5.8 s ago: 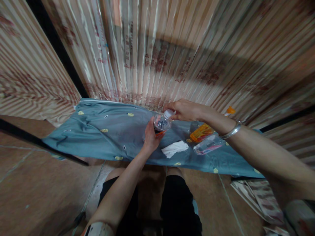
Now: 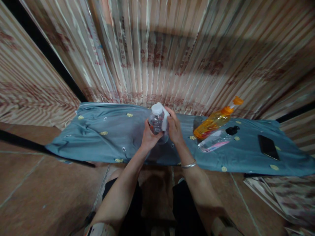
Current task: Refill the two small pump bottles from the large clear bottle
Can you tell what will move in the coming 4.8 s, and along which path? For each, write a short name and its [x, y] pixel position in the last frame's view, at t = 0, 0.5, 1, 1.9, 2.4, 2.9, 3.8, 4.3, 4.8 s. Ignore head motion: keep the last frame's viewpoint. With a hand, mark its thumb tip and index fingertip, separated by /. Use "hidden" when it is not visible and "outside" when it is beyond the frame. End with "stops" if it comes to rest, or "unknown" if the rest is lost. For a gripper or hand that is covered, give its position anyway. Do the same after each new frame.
large clear bottle with white cap: [157, 122] [162, 124] [160, 124] [159, 126] [160, 128] [159, 126] [153, 129] stops
white tissue: [165, 120] [171, 124] [170, 123] [165, 122] [170, 131] [170, 131] [159, 123] [166, 135] [165, 129]
left hand: [163, 132]/[153, 119] [166, 134]/[156, 117] [163, 132]/[154, 120] [165, 135]/[154, 120] [163, 136]/[154, 125] [160, 134]/[152, 123] [163, 136]/[152, 125] stops

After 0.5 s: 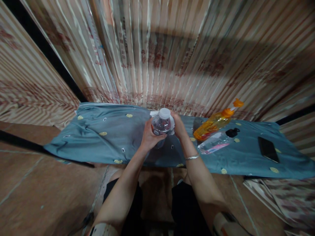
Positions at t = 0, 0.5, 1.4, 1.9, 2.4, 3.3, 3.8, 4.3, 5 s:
large clear bottle with white cap: [162, 125] [159, 124] [158, 127] [160, 129] [159, 127] [153, 130] [154, 130] [155, 129] [157, 128]
white tissue: [171, 125] [169, 125] [166, 123] [170, 131] [169, 132] [159, 124] [166, 136] [164, 130] [161, 115]
left hand: [166, 135]/[156, 118] [163, 134]/[153, 121] [165, 136]/[154, 121] [163, 137]/[154, 126] [160, 135]/[151, 123] [162, 137]/[152, 126] [161, 137]/[151, 127] [161, 137]/[151, 128] [164, 137]/[155, 126]

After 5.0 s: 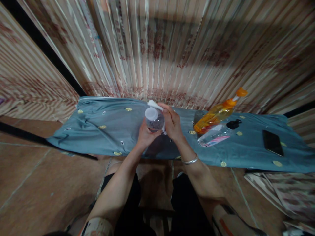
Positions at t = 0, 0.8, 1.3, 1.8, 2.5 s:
white tissue: [157, 107] [157, 121] [164, 124] [161, 124] [163, 127]
left hand: [162, 130]/[153, 118] [161, 130]/[146, 114] [163, 135]/[152, 116] [160, 133]/[149, 118] [163, 135]/[151, 116]
right hand: [164, 109]/[155, 106] [159, 116]/[153, 105] [162, 110]/[154, 109] [158, 117]/[155, 107] [164, 113]/[154, 109]

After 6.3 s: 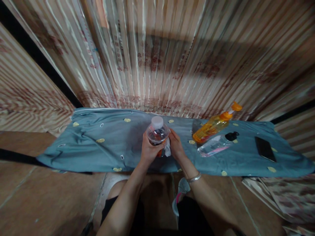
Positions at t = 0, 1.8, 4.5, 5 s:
large clear bottle with white cap: [158, 134] [165, 134] hidden [149, 131]
white tissue: [167, 149] [177, 142] [173, 148] [163, 148]
left hand: [166, 143]/[152, 129] [171, 147]/[159, 129] unknown
right hand: [166, 130]/[163, 128] [178, 128]/[171, 121] [167, 129]/[160, 131] [163, 133]/[156, 133]

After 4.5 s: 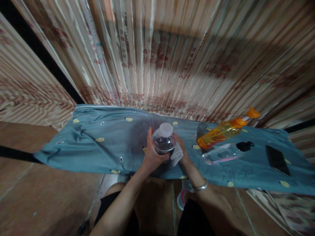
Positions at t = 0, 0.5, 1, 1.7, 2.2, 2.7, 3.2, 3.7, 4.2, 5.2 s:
large clear bottle with white cap: hidden [151, 134] [144, 133] [146, 131] [153, 134] [156, 132] [157, 133] [147, 133] stops
white tissue: [177, 154] [165, 153] [166, 155] [165, 149] [165, 152] [167, 148] [164, 151] [154, 140] [153, 143] [156, 147]
right hand: [171, 133]/[162, 134] [166, 137]/[158, 136] [160, 139]/[153, 140] [162, 137]/[159, 139] [168, 136]/[162, 133] [170, 133]/[165, 123] [171, 131]/[160, 125] [155, 143]/[157, 122] [157, 139]/[157, 120] [157, 139]/[155, 126]

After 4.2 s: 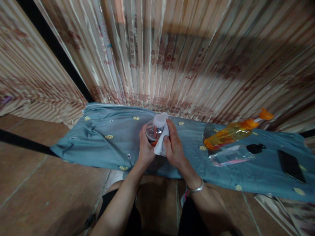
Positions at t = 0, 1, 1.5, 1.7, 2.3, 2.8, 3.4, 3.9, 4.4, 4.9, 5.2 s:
large clear bottle with white cap: [156, 131] [156, 133] [153, 132] [150, 131] [151, 130] [151, 130] [152, 129] [150, 128] [149, 128] [145, 127] [145, 126]
white tissue: [161, 142] [163, 146] [158, 153] [157, 153] [157, 147] [159, 157] [189, 144] [159, 145] [196, 151] [166, 132] [154, 144]
left hand: [163, 140]/[149, 125] [161, 145]/[147, 126] [159, 143]/[145, 124] [157, 142]/[143, 124] [157, 141]/[143, 122] [156, 142]/[144, 122] [158, 141]/[146, 124] [156, 140]/[147, 127] [155, 140]/[146, 127] [152, 138]/[140, 124] [152, 138]/[140, 125]
right hand: [165, 137]/[165, 119] [165, 138]/[162, 125] [160, 146]/[156, 137] [158, 147]/[156, 136] [159, 144]/[157, 132] [163, 158]/[159, 153] [190, 145]/[188, 138] [162, 155]/[154, 146] [198, 162]/[192, 153] [165, 140]/[162, 132] [157, 157]/[150, 148]

